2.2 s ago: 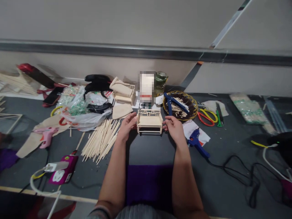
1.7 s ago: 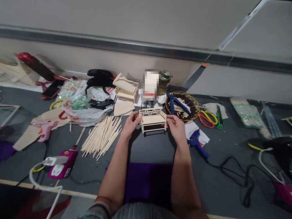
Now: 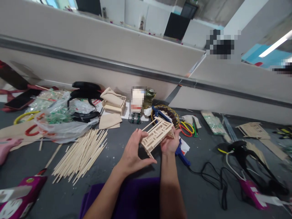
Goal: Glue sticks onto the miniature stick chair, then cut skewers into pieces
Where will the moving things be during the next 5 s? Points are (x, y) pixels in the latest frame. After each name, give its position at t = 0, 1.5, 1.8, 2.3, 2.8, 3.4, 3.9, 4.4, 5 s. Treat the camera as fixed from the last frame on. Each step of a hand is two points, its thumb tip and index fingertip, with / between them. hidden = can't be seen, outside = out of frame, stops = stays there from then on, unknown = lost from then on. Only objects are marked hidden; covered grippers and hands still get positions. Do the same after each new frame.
miniature wooden stick chair: (158, 136) (147, 139) (148, 140) (147, 140) (146, 139) (144, 139) (143, 139) stops
blue hot glue gun: (180, 151) (180, 151) (180, 151) (179, 147) (178, 148) (187, 147) (195, 145) (157, 134) (150, 130)
left hand: (156, 161)/(140, 129) (134, 132)/(142, 135) (140, 135)/(142, 136) (141, 135)/(143, 137) (138, 134)/(139, 135) (135, 135)/(137, 136) stops
right hand: (180, 128)/(166, 123) (163, 125)/(157, 123) (164, 126)/(157, 123) (181, 145)/(179, 142) (179, 154)/(180, 147) (188, 150)/(184, 152) (190, 149)/(191, 154) (154, 142)/(154, 139) (149, 138)/(149, 134)

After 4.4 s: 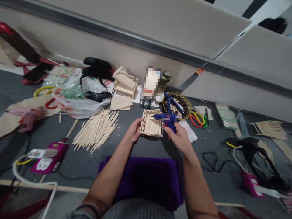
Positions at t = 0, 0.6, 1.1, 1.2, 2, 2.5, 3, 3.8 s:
miniature wooden stick chair: (152, 124) (151, 125) (156, 124) (157, 124) (159, 122) (156, 121) (155, 117) (157, 117)
blue hot glue gun: (167, 119) (161, 115) (171, 117) (173, 119) (193, 121) (197, 123) (167, 137) (157, 127)
left hand: (144, 119)/(147, 119) (144, 119)/(147, 119) (149, 122)/(151, 122) (150, 124)/(152, 122) (152, 132)/(154, 118) (149, 133)/(149, 120) (152, 134)/(151, 123) (153, 134)/(152, 122)
right hand: (165, 126)/(164, 124) (159, 122)/(160, 118) (167, 124)/(168, 123) (169, 125)/(170, 125) (186, 126)/(184, 124) (188, 129)/(186, 126) (162, 146)/(160, 142) (154, 137)/(153, 130)

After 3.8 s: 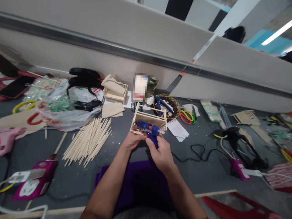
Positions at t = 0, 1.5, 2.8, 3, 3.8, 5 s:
miniature wooden stick chair: (150, 120) (147, 117) (145, 117) stops
blue hot glue gun: (150, 130) (150, 129) (153, 129) (154, 129) (154, 129) (158, 130)
left hand: (147, 137)/(145, 125) (147, 135)/(143, 125) (145, 134)/(141, 122) stops
right hand: (148, 139)/(147, 132) (149, 137)/(147, 132) (152, 138)/(151, 131) (153, 138)/(151, 132) (153, 138)/(150, 132) (157, 138)/(155, 134)

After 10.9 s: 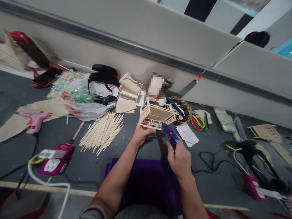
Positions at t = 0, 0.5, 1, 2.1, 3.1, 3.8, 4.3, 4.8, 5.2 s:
miniature wooden stick chair: (157, 114) (154, 115) (155, 117) (162, 127) (172, 141) (173, 142) stops
blue hot glue gun: (171, 134) (185, 137) (205, 135) (223, 136) (186, 135) (182, 136) stops
left hand: (157, 130)/(150, 117) (157, 127)/(148, 113) (153, 124)/(150, 117) (150, 124)/(156, 123) (161, 135)/(167, 135) (165, 137)/(170, 137) stops
right hand: (169, 143)/(170, 134) (180, 143)/(178, 140) (201, 140)/(194, 138) (212, 142)/(208, 149) (190, 139)/(185, 133) (188, 139)/(182, 134) (187, 139)/(182, 135) stops

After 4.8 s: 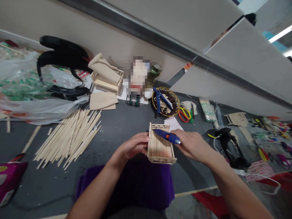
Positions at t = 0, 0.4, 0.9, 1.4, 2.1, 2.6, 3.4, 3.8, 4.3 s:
blue hot glue gun: (168, 136) (169, 137) (173, 137) (174, 136) (177, 136) (178, 136) (181, 136) (183, 136) (185, 136)
right hand: (175, 140)/(170, 137) (176, 141)/(171, 136) (178, 141)/(173, 136) (180, 140)/(177, 139) (184, 140)/(182, 140) (184, 140)/(179, 137) (187, 140)/(184, 140) (190, 141)/(187, 140) (191, 140)/(189, 139)

